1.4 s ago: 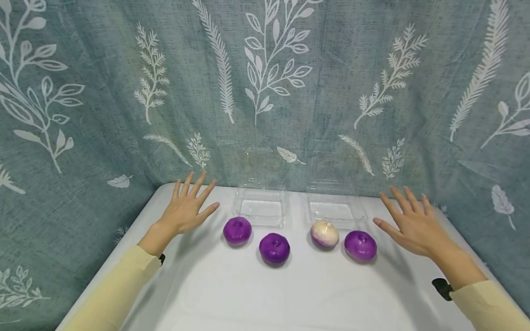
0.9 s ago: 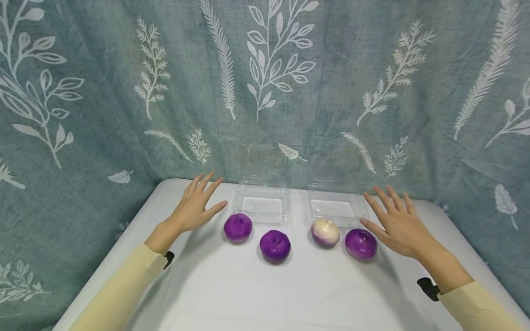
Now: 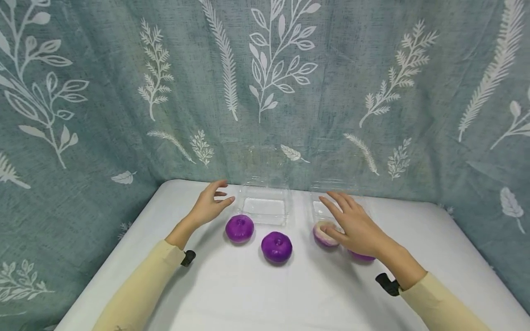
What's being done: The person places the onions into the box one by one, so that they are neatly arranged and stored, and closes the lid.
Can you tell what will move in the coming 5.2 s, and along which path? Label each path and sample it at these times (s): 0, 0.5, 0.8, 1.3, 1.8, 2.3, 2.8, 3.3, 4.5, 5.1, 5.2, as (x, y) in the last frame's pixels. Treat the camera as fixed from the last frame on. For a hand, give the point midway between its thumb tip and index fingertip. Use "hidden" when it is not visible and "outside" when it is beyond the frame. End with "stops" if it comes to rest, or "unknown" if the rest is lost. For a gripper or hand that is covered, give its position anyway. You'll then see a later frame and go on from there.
dark purple onion: (277, 247) (277, 247) (277, 247) (277, 247) (276, 247) (275, 247) (276, 247) (276, 237) (267, 206) (263, 200) (262, 199)
left hand: (239, 188) (241, 189) (242, 191) (245, 194) stops
right hand: (326, 210) (305, 215) (297, 220) (287, 230) (279, 241) (278, 242) (278, 242) (279, 232) (271, 201) (267, 195) (266, 195)

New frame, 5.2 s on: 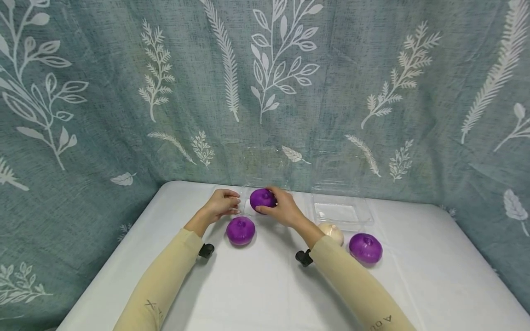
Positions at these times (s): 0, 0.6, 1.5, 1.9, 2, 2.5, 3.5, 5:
right hand: (267, 196) (261, 195) (259, 198) (261, 197) (263, 196) (267, 198) (257, 223) (245, 229)

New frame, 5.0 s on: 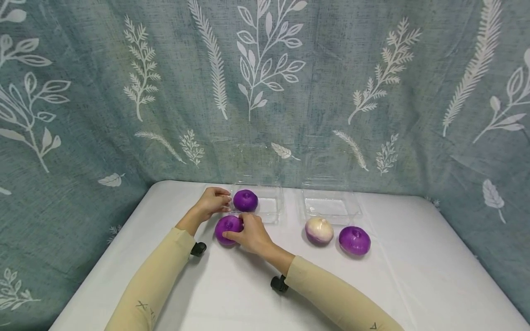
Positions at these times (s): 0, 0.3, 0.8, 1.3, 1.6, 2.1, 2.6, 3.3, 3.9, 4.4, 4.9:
purple onion: (229, 231) (228, 232) (232, 232) (240, 226) (248, 221) (258, 212) (266, 205) (270, 198) (270, 197) (269, 199) (269, 201)
right hand: (237, 226) (237, 227) (240, 226) (249, 222) (255, 216) (265, 209) (272, 202) (275, 195) (277, 194) (275, 197) (275, 199)

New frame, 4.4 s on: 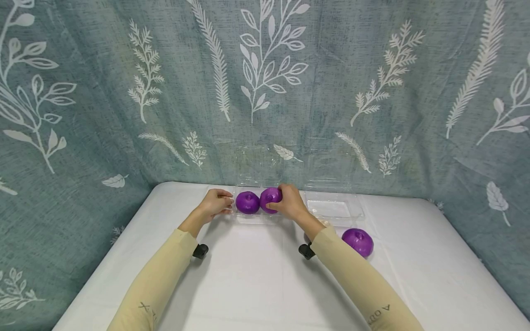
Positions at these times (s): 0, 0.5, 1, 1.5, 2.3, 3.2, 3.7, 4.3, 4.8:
right hand: (277, 198) (277, 200) (277, 199) (288, 178) (288, 167) (290, 184) (290, 202) (290, 205) (290, 206)

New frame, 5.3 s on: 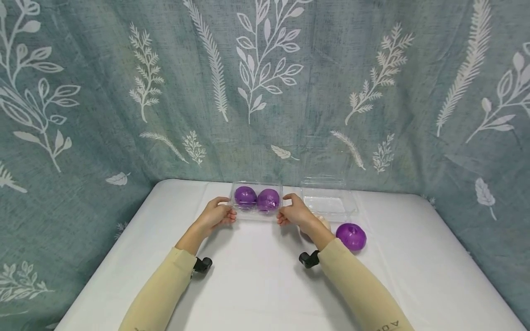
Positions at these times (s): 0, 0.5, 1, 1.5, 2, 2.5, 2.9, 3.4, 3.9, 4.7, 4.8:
left hand: (238, 201) (236, 199) (245, 191) (277, 190) (291, 188) (301, 186) (306, 189) (305, 194) (306, 203) stops
right hand: (287, 202) (287, 200) (303, 199) (329, 201) (352, 208) (360, 220) (363, 224) (364, 227) (359, 229) (354, 230) (354, 230)

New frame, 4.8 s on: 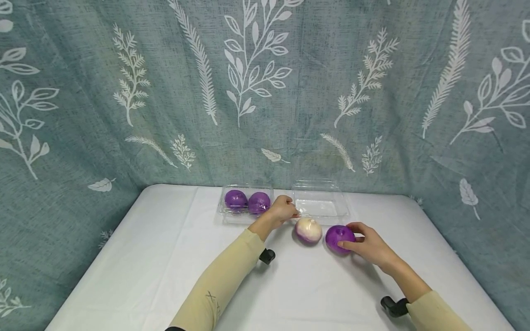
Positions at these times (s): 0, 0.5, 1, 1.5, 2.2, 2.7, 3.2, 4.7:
purple onion: (340, 240) (341, 240) (342, 238) (344, 224) (335, 208) (323, 203) (317, 201) (307, 202)
right hand: (345, 232) (343, 231) (344, 229) (347, 217) (339, 203) (327, 197) (321, 195) (312, 197)

